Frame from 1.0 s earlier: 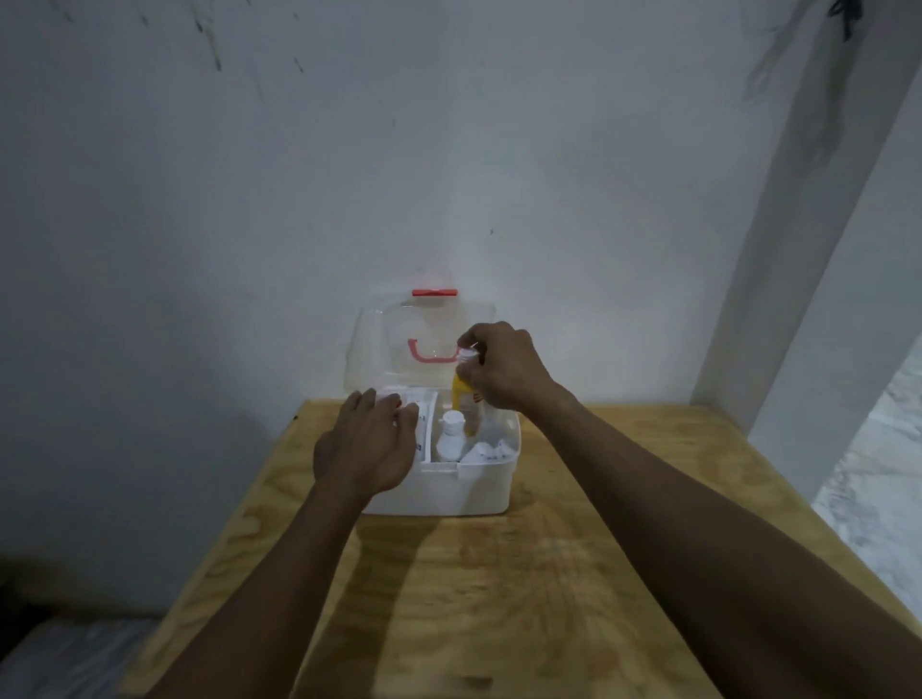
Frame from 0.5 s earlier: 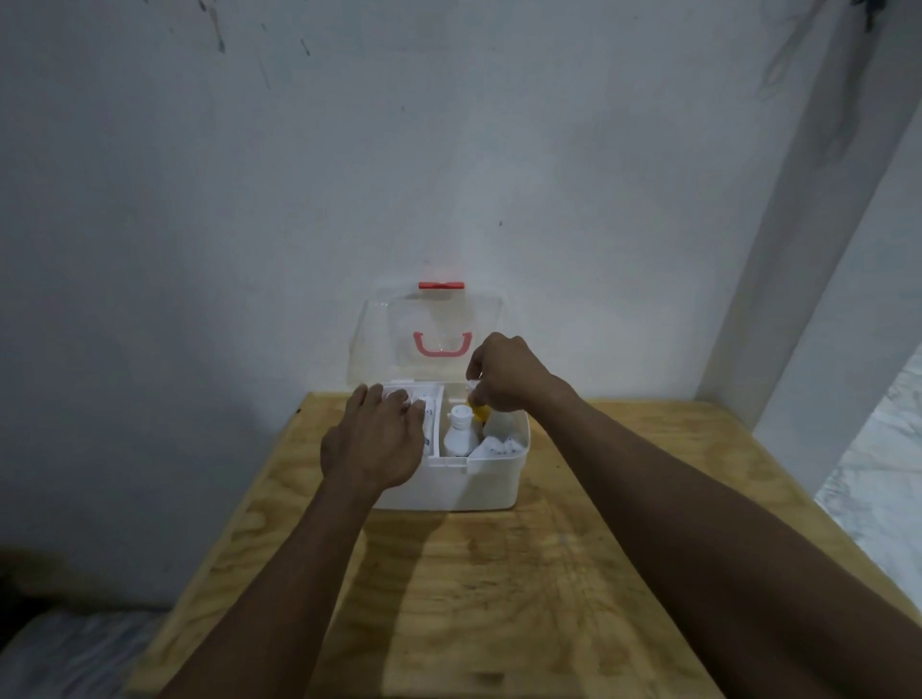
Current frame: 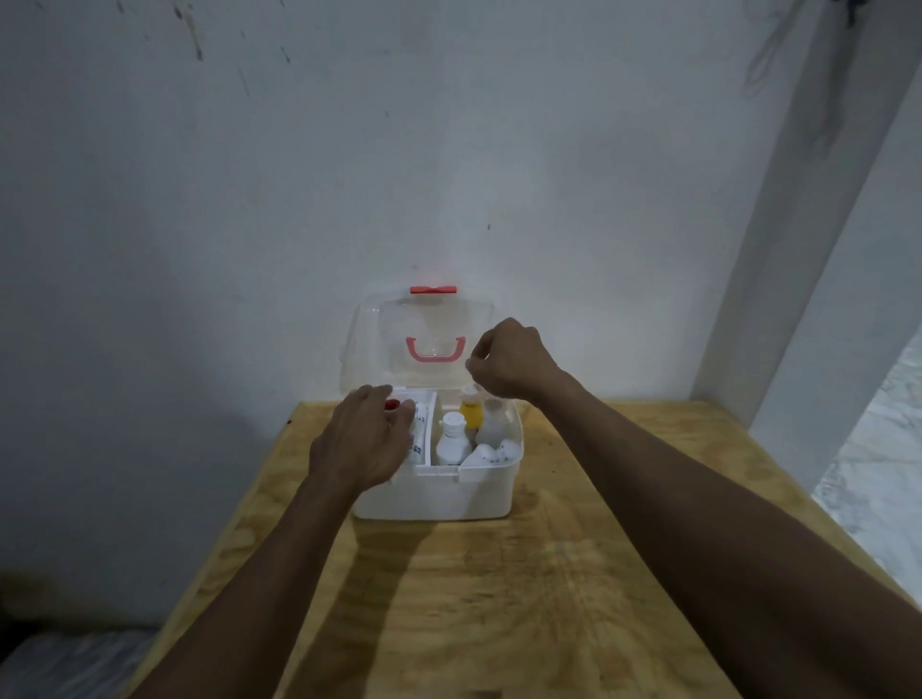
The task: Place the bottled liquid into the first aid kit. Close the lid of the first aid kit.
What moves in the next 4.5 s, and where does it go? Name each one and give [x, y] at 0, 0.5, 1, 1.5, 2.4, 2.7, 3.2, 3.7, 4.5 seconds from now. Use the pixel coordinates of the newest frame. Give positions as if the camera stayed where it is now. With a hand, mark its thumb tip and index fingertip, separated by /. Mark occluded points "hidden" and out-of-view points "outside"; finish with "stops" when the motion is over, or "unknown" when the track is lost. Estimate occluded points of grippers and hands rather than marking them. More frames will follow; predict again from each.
clear first aid kit lid with red handle and latch: [425, 340] [433, 339] [430, 330] [428, 365] [427, 422] [427, 417] [427, 430] [426, 436] [433, 392]
left hand: [407, 402]/[391, 390] [378, 330]/[357, 326] [351, 299]/[345, 311] [348, 348]/[351, 363] [378, 410]/[347, 436] [370, 406]/[353, 434] [381, 423]/[343, 434] [416, 472]/[385, 408] [422, 421]/[399, 371]
right hand: [475, 365]/[481, 370] [490, 334]/[513, 313] [504, 307]/[511, 303] [500, 370]/[517, 340] [465, 427]/[508, 387] [467, 430]/[514, 385] [454, 457]/[490, 401] [430, 474]/[460, 407] [440, 422]/[464, 373]

